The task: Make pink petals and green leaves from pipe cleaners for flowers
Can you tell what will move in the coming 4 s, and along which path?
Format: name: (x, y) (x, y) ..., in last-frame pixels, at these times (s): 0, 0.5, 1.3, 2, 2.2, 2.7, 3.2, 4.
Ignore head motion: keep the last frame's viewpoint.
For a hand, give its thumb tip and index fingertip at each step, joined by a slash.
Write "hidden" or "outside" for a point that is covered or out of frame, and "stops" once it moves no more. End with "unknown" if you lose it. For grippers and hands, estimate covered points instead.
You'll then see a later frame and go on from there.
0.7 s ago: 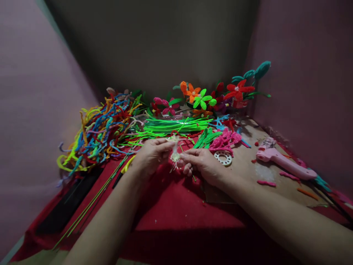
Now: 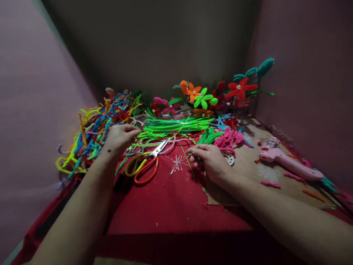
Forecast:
bundle of pale yellow-white flower stamens: (152, 146) (135, 143) stops
right hand: (190, 150)/(189, 153) (192, 148)/(192, 150) (187, 152)/(187, 154) (188, 149)/(189, 152) (189, 148)/(190, 151) (190, 147)/(190, 150) (189, 149)/(189, 149) (193, 145)/(193, 147)

